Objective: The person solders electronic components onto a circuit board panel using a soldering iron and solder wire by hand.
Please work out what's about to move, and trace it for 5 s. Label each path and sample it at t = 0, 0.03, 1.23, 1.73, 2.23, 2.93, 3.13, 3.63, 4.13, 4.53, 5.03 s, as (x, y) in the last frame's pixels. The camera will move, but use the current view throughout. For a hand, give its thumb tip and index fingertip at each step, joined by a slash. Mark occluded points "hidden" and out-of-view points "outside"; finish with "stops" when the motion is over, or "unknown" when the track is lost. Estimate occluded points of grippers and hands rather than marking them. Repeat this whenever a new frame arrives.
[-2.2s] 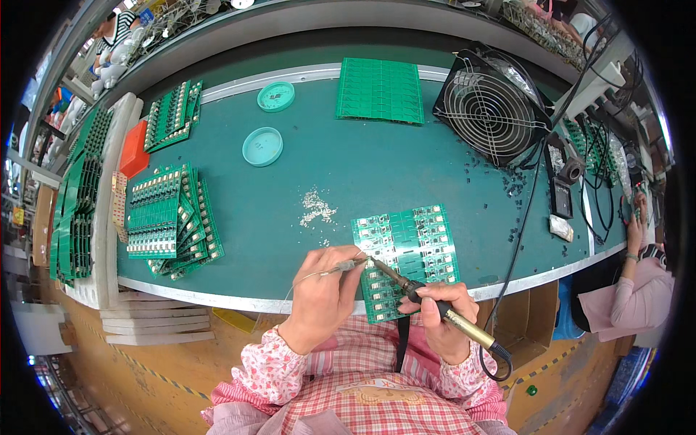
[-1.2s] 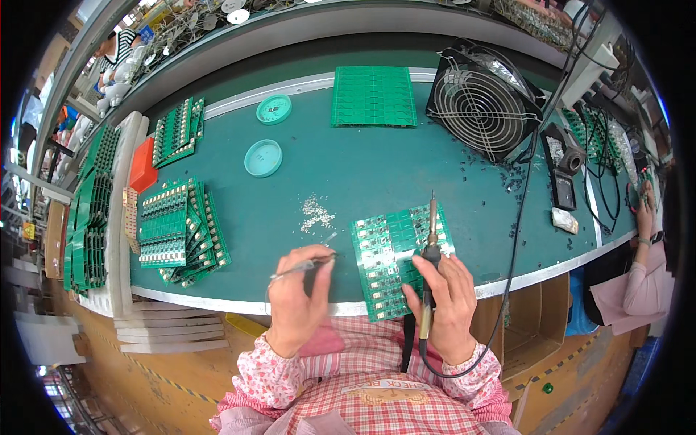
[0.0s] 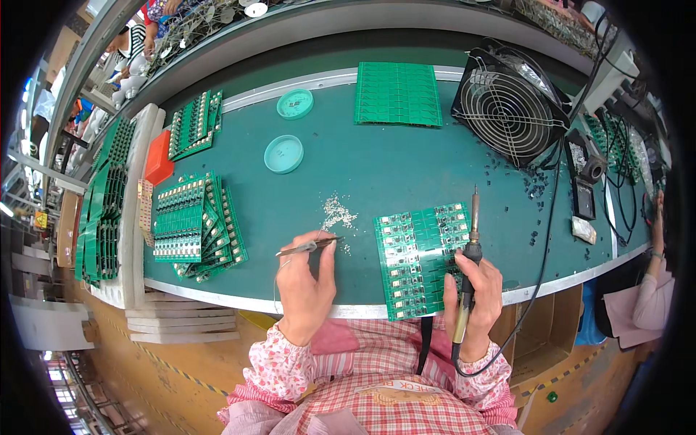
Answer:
soldering iron: (469, 277) (469, 278) (496, 278) (488, 292) (488, 298) (487, 297) (486, 314) (470, 317) (468, 319) (464, 309) (456, 315)
metal tweezers: (309, 247) (309, 247) (344, 263) (337, 266) (351, 270) (356, 273) (356, 273) (357, 274) stops
thin solder wire: (280, 268) (280, 268) (307, 285) (301, 281) (314, 282) (316, 285) stops
left hand: (330, 250)/(325, 241) (331, 250)/(326, 241) (366, 266)/(363, 256) (357, 268)/(359, 262) (369, 271)/(372, 262) (372, 272)/(375, 263) (372, 272)/(376, 263) (376, 273)/(378, 262) stops
right hand: (448, 278)/(460, 258) (448, 278)/(460, 259) (490, 276)/(494, 262) (471, 281)/(483, 269) (467, 286)/(479, 275) (465, 290)/(476, 278) (467, 306)/(475, 291) (447, 320)/(457, 304) (445, 323)/(454, 305) (444, 302)/(449, 293) (431, 308)/(439, 299)

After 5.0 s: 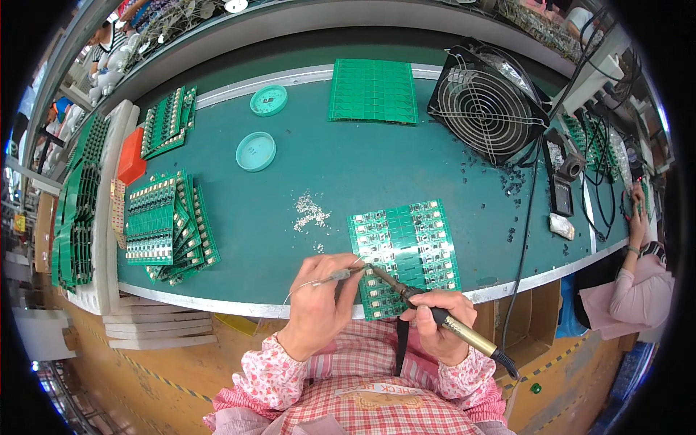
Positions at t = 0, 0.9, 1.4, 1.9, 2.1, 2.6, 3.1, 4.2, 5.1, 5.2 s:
soldering iron: (435, 313) (440, 319) (437, 316) (447, 316) (452, 317) (459, 314) (456, 315) (460, 321) (455, 327) (452, 328)
metal tweezers: (336, 276) (339, 274) (340, 273) (340, 273) (339, 272) (283, 266) (285, 262) (328, 286) (337, 286) (337, 286)
thin solder wire: (295, 288) (295, 289) (295, 289) (295, 289) (296, 288) (254, 285) (254, 284) (289, 298) (294, 298) (295, 298)
right hand: (410, 307)/(417, 298) (408, 311)/(417, 298) (415, 309)/(419, 297) (424, 317)/(428, 306) (432, 315)/(436, 305) (445, 316)/(449, 301) (447, 315)/(450, 300) (447, 320)/(449, 305) (439, 329)/(442, 313) (435, 334)/(441, 317)

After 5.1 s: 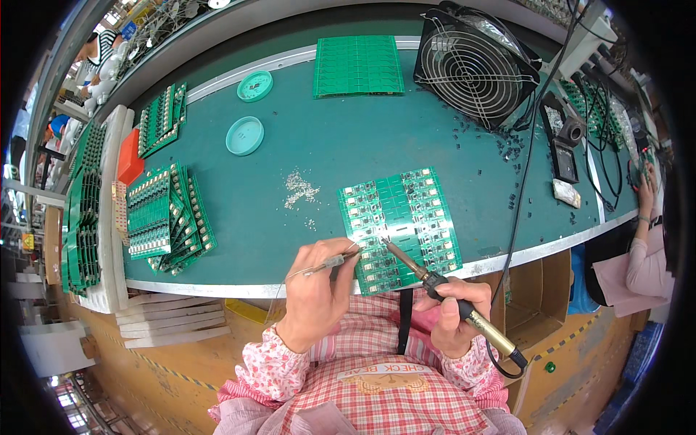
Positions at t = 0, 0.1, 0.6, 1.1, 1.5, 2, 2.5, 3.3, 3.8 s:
soldering iron: (456, 301) (452, 302) (445, 303) (446, 303) (449, 303) (440, 293) (433, 306) (432, 260) (430, 228)
metal tweezers: (332, 262) (332, 262) (334, 261) (334, 261) (334, 261) (336, 261) (337, 259) (328, 250) (242, 232)
thin solder wire: (289, 277) (289, 277) (290, 277) (290, 277) (290, 276) (290, 277) (290, 276) (286, 267) (244, 248)
green circuit board panel with components: (399, 231) (399, 231) (399, 231) (399, 231) (399, 231) (399, 231) (399, 231) (394, 226) (396, 206)
left hand: (347, 259)/(349, 248) (347, 260)/(349, 247) (348, 259)/(351, 247) (349, 260)/(352, 247) (349, 260)/(351, 247) (349, 260)/(352, 248) (352, 259)/(354, 248) (347, 255)/(346, 246) (270, 246)/(260, 252)
right hand: (438, 303)/(442, 286) (434, 308)/(439, 290) (428, 311)/(434, 292) (429, 312)/(437, 293) (429, 304)/(433, 289) (417, 288)/(420, 279) (401, 295)/(409, 281) (412, 270)/(418, 243) (414, 238)/(419, 209)

